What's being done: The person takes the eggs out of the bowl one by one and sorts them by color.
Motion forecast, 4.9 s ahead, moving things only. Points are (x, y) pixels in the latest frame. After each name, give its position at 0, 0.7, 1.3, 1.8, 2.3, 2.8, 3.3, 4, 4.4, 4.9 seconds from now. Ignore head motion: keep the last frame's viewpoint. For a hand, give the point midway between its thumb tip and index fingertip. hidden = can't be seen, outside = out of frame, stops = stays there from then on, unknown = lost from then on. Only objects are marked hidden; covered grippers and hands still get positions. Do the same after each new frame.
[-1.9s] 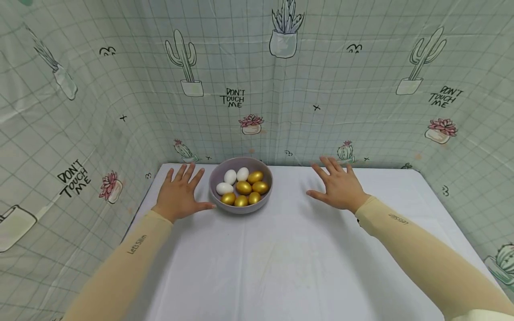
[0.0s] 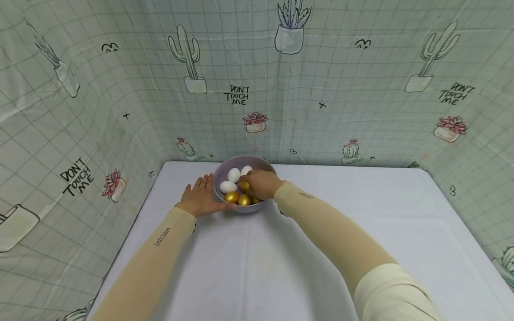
golden egg: (245, 185) (244, 190) (246, 180) (288, 158) (292, 174) (290, 180) stops
right hand: (245, 186) (245, 190) (245, 179) (286, 159) (291, 173) (291, 177) (291, 178) (297, 177) (303, 165) (278, 164)

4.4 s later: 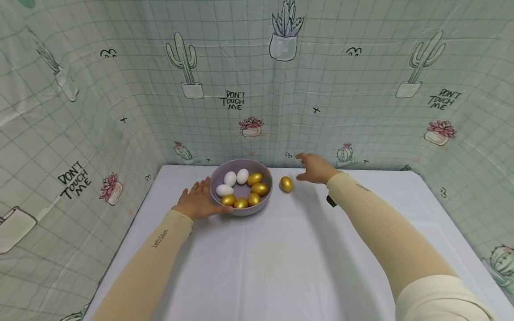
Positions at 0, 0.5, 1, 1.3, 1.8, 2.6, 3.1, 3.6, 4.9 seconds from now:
golden egg: (240, 203) (240, 203) (240, 203) (240, 203) (238, 204) (239, 202) (239, 202) (239, 202) (240, 189)
right hand: (298, 168) (273, 167) (244, 184) (239, 193) (236, 199) (243, 202) (241, 200) (240, 201) (241, 187)

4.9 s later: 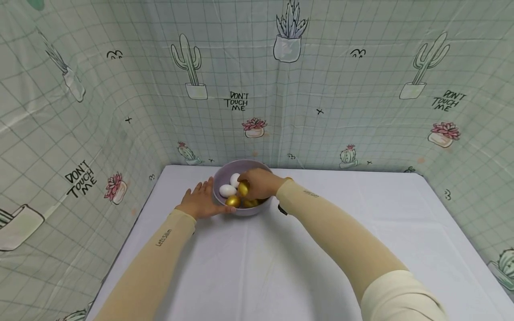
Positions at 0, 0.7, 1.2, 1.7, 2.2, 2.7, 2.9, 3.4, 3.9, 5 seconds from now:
golden egg: (243, 189) (265, 171) (292, 167) (304, 176) (303, 183) (303, 186) stops
right hand: (244, 188) (266, 172) (292, 167) (303, 175) (304, 181) (303, 184) (303, 184) (303, 183) (303, 183) (297, 169)

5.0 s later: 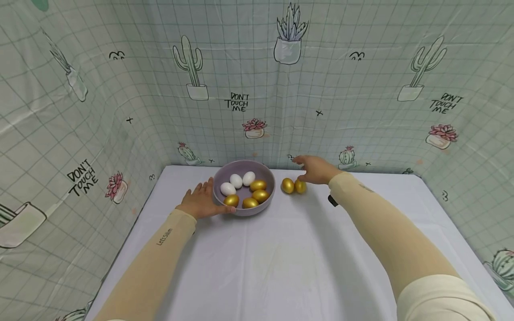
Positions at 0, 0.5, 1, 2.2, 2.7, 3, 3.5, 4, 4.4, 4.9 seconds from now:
golden egg: (250, 203) (250, 203) (250, 203) (246, 202) (246, 202) (246, 201) (246, 202) (245, 197) (244, 193) (250, 187)
right hand: (297, 170) (272, 173) (252, 183) (246, 199) (246, 200) (246, 200) (246, 200) (246, 196) (245, 192) (250, 187)

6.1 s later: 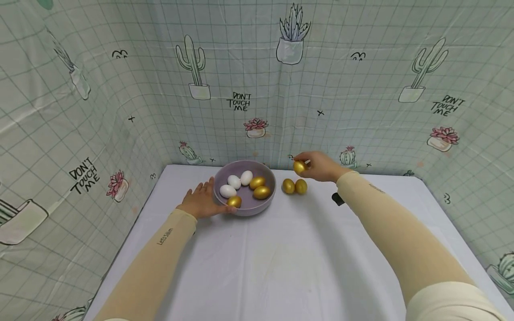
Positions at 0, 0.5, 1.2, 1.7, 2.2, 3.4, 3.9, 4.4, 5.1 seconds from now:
golden egg: (299, 167) (316, 174) (315, 183) (313, 185) stops
right hand: (298, 167) (314, 173) (315, 182) (313, 184) (312, 185) (318, 177) (305, 168) (283, 167) (248, 184)

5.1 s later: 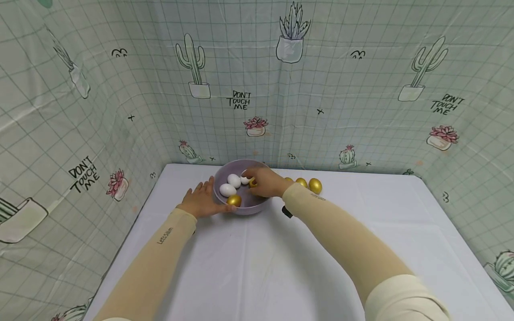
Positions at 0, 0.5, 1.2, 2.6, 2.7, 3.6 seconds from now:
golden egg: (234, 201) (234, 201) (234, 200) (237, 199) (237, 198) (247, 189)
right hand: (248, 183) (237, 195) (236, 200) (236, 200) (236, 200) (247, 189)

